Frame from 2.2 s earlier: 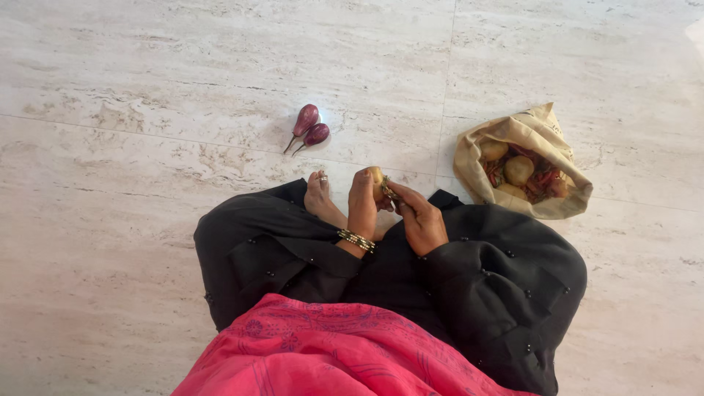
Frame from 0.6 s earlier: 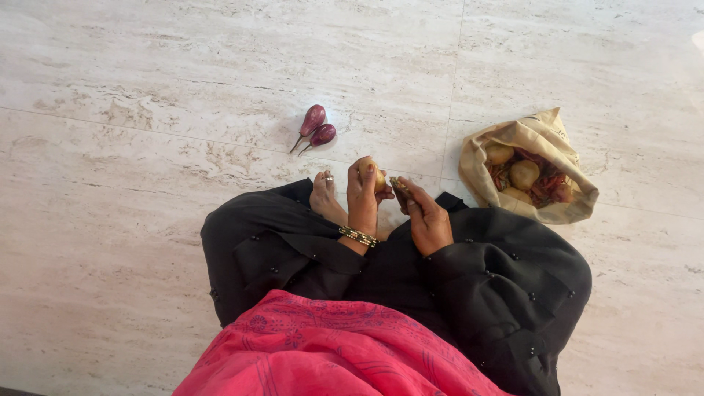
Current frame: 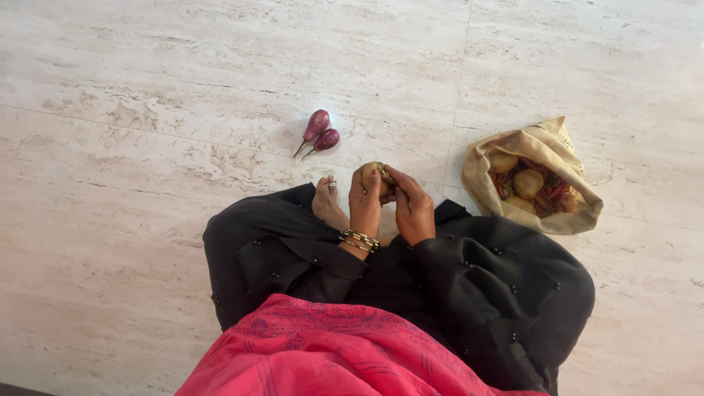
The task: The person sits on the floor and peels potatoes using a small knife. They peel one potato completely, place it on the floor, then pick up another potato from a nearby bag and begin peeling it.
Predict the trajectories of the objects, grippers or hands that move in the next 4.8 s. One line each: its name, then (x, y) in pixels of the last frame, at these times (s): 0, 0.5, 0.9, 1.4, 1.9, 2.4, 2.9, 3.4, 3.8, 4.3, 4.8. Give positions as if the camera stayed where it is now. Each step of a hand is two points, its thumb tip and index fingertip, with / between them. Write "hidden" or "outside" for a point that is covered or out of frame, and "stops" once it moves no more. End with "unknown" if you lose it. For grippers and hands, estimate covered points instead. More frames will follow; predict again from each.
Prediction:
yellow-brown potato: (374, 178) (389, 192) (370, 179) (397, 197) (394, 193) (374, 182) (386, 191) (395, 191) (389, 199) (378, 181) (389, 187)
small peeling knife: (388, 179) (401, 180) (387, 186) (405, 182) (404, 181) (390, 190) (410, 189) (419, 184) (404, 192) (399, 196) (405, 189)
left hand: (372, 173)/(376, 167) (377, 175)/(388, 183) (363, 171)/(367, 164) (395, 183)/(404, 189) (390, 179)/(398, 176) (375, 173)/(374, 167) (395, 183)/(397, 179) (404, 186)/(407, 180) (381, 179)/(393, 186) (372, 176)/(377, 169) (396, 181)/(395, 172)
right hand: (399, 186)/(388, 166) (403, 190)/(399, 173) (397, 197)/(388, 183) (412, 189)/(406, 174) (410, 189)/(403, 172) (398, 198)/(388, 182) (412, 193)/(406, 174) (421, 187)/(417, 175) (409, 199)/(400, 183) (408, 201)/(395, 184) (407, 197)/(404, 176)

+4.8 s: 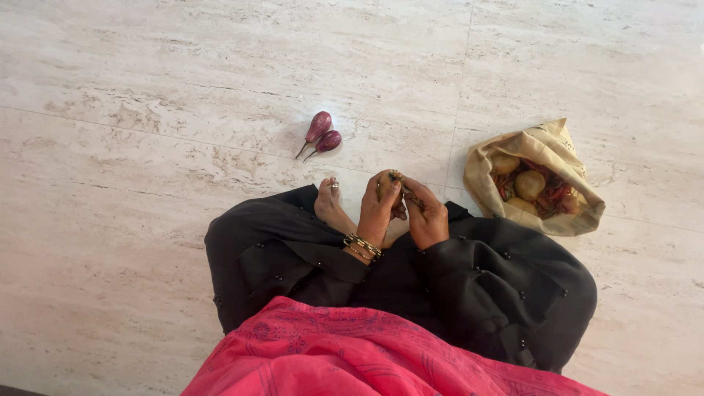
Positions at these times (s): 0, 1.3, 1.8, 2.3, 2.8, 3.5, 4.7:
yellow-brown potato: (388, 187) (388, 190) (385, 188) (373, 179) (379, 182) (382, 183) (395, 195)
left hand: (396, 181)/(394, 172) (383, 177)/(391, 174) (369, 173)/(388, 183) (376, 171)/(379, 173) (386, 174)/(385, 182) (384, 175)/(389, 173) (387, 178)/(392, 180)

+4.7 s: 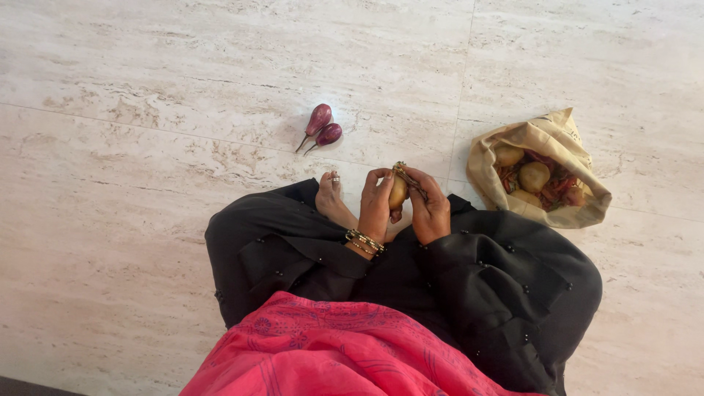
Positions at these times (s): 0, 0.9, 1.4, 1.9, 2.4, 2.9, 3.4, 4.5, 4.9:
yellow-brown potato: (396, 191) (381, 187) (389, 186) (386, 186) (378, 178) (381, 184) (391, 189) (388, 191) (368, 172)
small peeling knife: (410, 180) (391, 187) (406, 190) (402, 186) (398, 187) (397, 190) (406, 183) (399, 189) (392, 182)
left hand: (388, 175)/(393, 176) (371, 169)/(376, 156) (403, 179)/(396, 168) (382, 168)/(394, 170) (374, 168)/(374, 162) (377, 168)/(385, 164) (402, 183)/(394, 171) (382, 176)/(389, 172) (361, 170)/(362, 157)
right hand: (411, 188)/(406, 168) (396, 195)/(387, 175) (406, 194)/(399, 173) (405, 192)/(399, 170) (404, 194)/(395, 170) (404, 196)/(393, 175) (407, 192)/(403, 172) (399, 196)/(394, 171) (401, 193)/(394, 172)

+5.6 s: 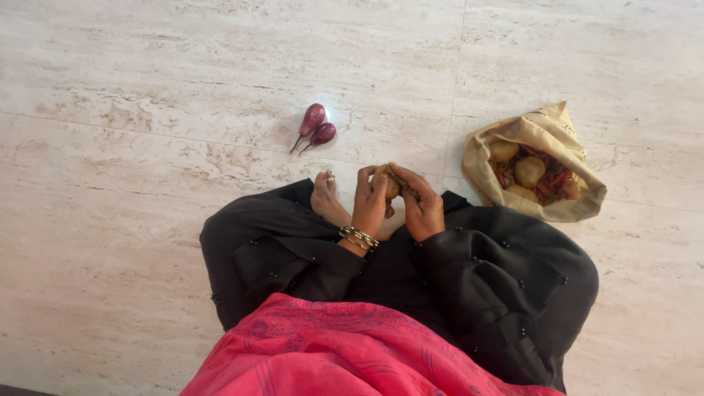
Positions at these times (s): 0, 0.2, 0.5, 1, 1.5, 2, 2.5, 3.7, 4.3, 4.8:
yellow-brown potato: (386, 183) (374, 169) (389, 184) (366, 170) (384, 179) (374, 171) (385, 181) (375, 180) (377, 182) (385, 184)
left hand: (381, 172)/(383, 171) (368, 167)/(371, 160) (378, 170)/(390, 169) (378, 164)/(366, 160) (385, 169)/(389, 168) (379, 165)/(374, 163) (371, 163)/(385, 173) (383, 167)/(385, 168) (375, 166)/(372, 168) (386, 170)/(389, 177)
right hand: (402, 186)/(395, 166) (398, 190)/(389, 172) (403, 185)/(397, 165) (400, 192)/(387, 178) (403, 186)/(398, 165) (400, 188)/(392, 172) (401, 186)/(396, 165) (396, 189)/(389, 169) (395, 191)/(387, 166) (400, 188)/(395, 164)

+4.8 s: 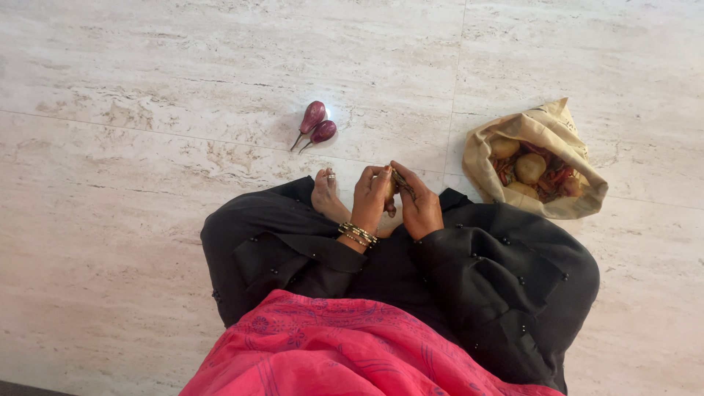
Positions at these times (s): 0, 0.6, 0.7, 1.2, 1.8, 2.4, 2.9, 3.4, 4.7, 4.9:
yellow-brown potato: (385, 183) (382, 177) (374, 171) (380, 175) (384, 181) (389, 181) (369, 169) (386, 181) (382, 189) (383, 190)
left hand: (386, 168)/(390, 175) (377, 166)/(377, 168) (377, 166)/(375, 161) (386, 167)/(385, 169) (369, 165)/(377, 172) (399, 173)/(392, 182) (379, 163)/(370, 156) (390, 168)/(396, 166) (376, 164)/(380, 180) (376, 163)/(383, 179)

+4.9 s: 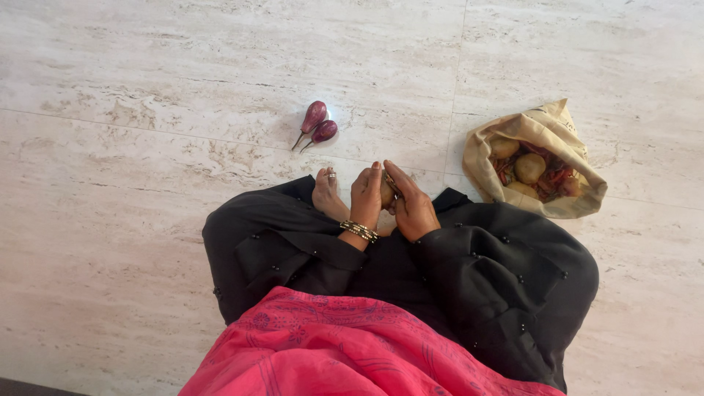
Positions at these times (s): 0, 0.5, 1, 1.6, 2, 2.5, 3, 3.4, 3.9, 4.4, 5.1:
yellow-brown potato: (384, 190) (390, 186) (385, 178) (381, 179) (387, 183) (377, 174) (389, 188) (375, 172) (390, 186) (379, 177) (389, 180)
small peeling knife: (392, 185) (401, 182) (407, 182) (396, 180) (397, 181) (390, 183) (397, 180) (396, 180) (401, 178) (392, 180) (400, 181)
left hand: (376, 164)/(384, 179) (378, 164)/(379, 169) (400, 173)/(384, 167) (387, 164)/(384, 166) (385, 166)/(377, 169) (380, 165)/(382, 156) (380, 166)/(390, 169) (377, 162)/(369, 160) (389, 169)/(394, 175) (370, 162)/(373, 162) (398, 170)/(392, 179)
right hand: (401, 201)/(388, 164) (404, 196)/(398, 162) (403, 187)/(399, 174) (400, 189)/(394, 167) (401, 190)/(393, 166) (399, 190)/(387, 168) (404, 187)/(393, 165) (396, 188)/(392, 163) (405, 185)/(397, 162) (388, 194)/(390, 157) (405, 196)/(396, 160)

